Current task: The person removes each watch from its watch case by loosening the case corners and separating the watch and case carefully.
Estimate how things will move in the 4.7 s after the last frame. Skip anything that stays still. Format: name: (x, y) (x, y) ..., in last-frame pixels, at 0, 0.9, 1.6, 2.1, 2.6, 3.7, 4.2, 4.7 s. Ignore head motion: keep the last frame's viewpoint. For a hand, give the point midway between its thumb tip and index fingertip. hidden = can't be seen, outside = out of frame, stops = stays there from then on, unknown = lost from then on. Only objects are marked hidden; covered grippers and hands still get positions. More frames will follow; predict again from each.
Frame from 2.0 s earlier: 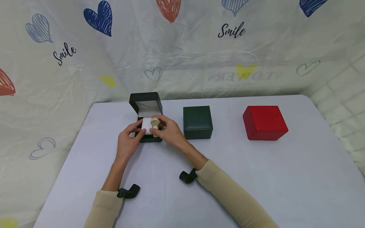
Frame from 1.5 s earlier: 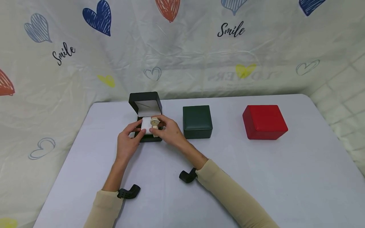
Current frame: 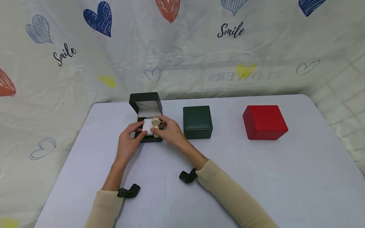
cream wristwatch: (156, 125) (156, 125) (158, 124) (156, 124) (152, 127) (149, 134) (148, 138) (146, 141)
left hand: (150, 127) (150, 128) (148, 128) (145, 126) (152, 132) (152, 140) (151, 142) (149, 145)
right hand: (156, 124) (157, 125) (157, 124) (158, 120) (155, 123) (153, 129) (152, 133) (150, 138)

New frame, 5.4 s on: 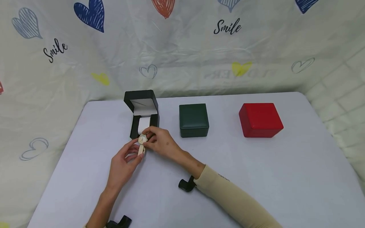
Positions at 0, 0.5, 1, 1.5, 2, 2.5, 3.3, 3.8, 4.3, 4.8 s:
cream wristwatch: (143, 142) (141, 147) (139, 150) (140, 153) (140, 155) (140, 155) stops
left hand: (145, 148) (144, 151) (143, 154) (143, 156) (142, 158) (143, 158) (141, 153) (141, 143) (156, 137) (167, 136)
right hand: (147, 140) (146, 144) (145, 148) (145, 150) (145, 152) (146, 153) (149, 150) (156, 139) (172, 128) (185, 119)

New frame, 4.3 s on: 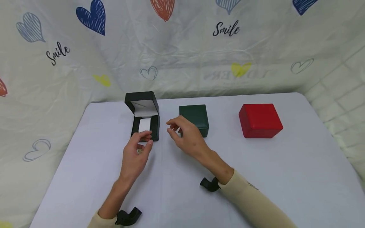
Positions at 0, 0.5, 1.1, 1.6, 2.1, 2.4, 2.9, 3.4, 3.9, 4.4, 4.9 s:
left hand: (156, 137) (167, 137) (180, 138) (187, 137) (186, 135) (185, 131) (186, 128) (188, 127) stops
right hand: (172, 128) (185, 120) (200, 116) (208, 115) (209, 117) (205, 119) stops

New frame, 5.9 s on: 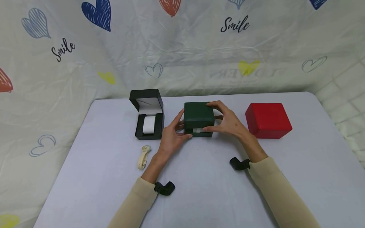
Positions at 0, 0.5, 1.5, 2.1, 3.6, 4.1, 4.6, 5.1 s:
right hand: (211, 116) (210, 115) (210, 113) (210, 111) (210, 105) (211, 100) (213, 95) (213, 95)

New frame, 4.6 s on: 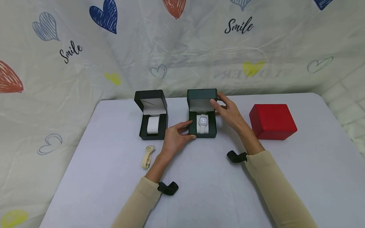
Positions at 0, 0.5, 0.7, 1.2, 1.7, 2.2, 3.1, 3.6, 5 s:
right hand: (217, 96) (217, 96) (216, 96) (215, 98) (216, 101) (219, 105) (207, 121) (206, 123) (207, 118)

